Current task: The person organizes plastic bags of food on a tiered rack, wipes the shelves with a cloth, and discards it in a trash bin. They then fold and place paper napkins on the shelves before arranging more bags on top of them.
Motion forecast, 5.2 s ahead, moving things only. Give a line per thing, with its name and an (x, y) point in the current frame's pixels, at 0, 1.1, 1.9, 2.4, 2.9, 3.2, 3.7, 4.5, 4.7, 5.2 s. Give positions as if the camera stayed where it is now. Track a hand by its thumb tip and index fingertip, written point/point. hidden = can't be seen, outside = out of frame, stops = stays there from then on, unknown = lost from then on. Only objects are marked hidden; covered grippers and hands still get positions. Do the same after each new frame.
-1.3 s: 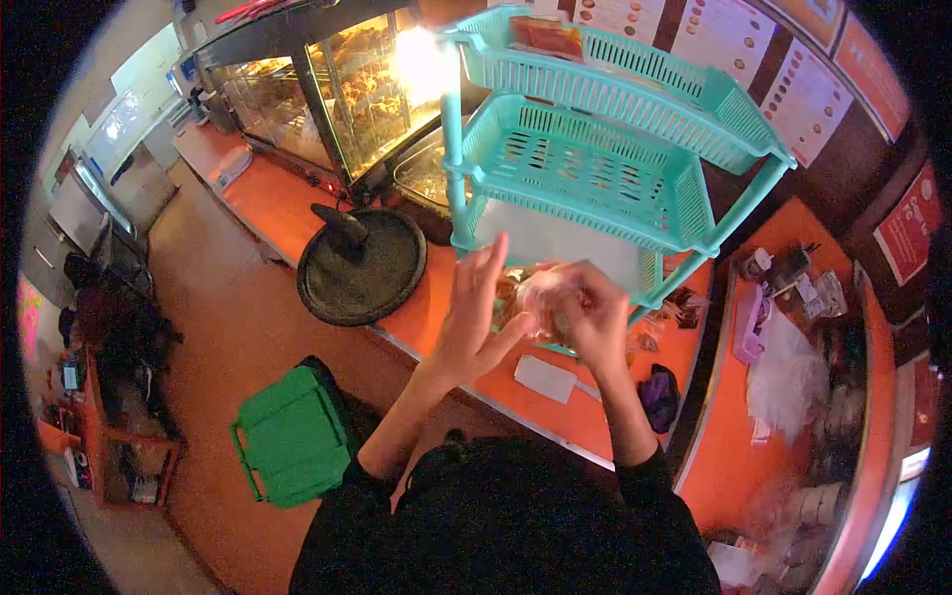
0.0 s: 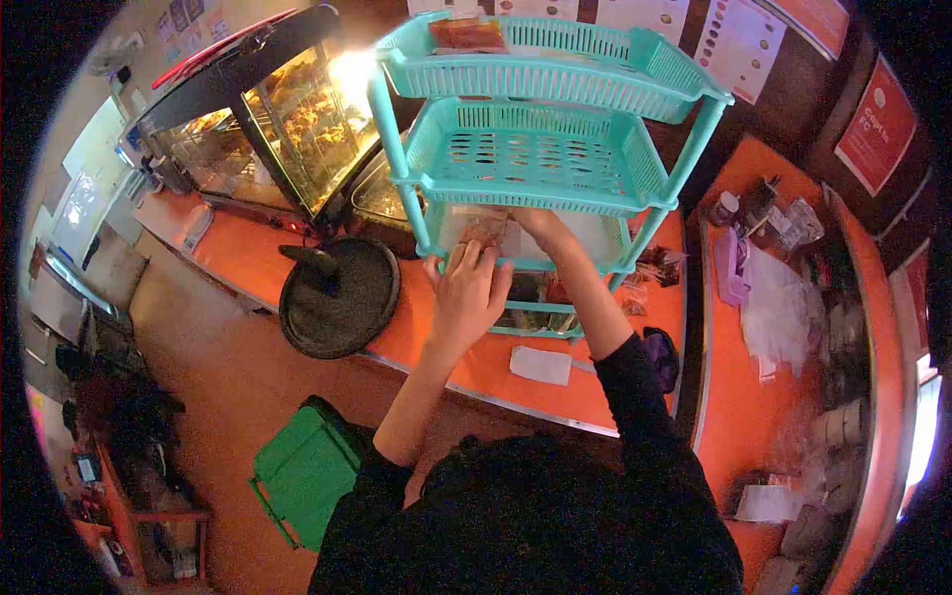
clear bags of dark reddish-brown food: hidden (635, 283) (643, 267) (655, 276) (656, 314) (627, 326) (581, 322) (549, 335) (547, 340) (544, 344)
left hand: (504, 269)/(492, 249) (606, 372)/(614, 363) (629, 323)/(626, 318) (609, 324)/(616, 317) (637, 287)/(661, 289) (609, 294)/(633, 297) (570, 300)/(592, 293) (525, 304)/(555, 287) (525, 306)/(549, 294) (538, 327)/(554, 314)
right hand: (489, 188)/(484, 180) (636, 290)/(644, 289) (640, 267)/(653, 256) (665, 266)/(659, 266) (675, 291)/(669, 289) (647, 298)/(645, 290) (603, 311)/(613, 286) (578, 326)/(581, 324) (570, 320)/(572, 316) (553, 325)/(566, 315)

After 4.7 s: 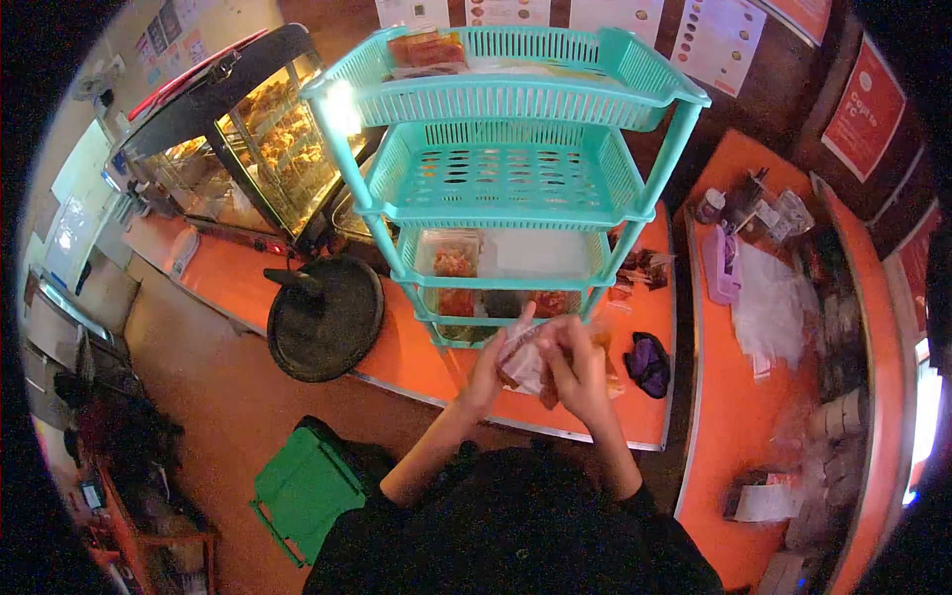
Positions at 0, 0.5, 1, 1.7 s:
clear bags of dark reddish-brown food: (527, 361) (524, 364) (520, 390) (527, 271)
left hand: (502, 328)/(529, 312) (517, 348)/(534, 332) (523, 389)/(543, 338) (466, 319)/(461, 282)
right hand: (548, 341)/(550, 337) (532, 345)/(545, 335) (522, 381)/(514, 365) (537, 275)/(529, 259)

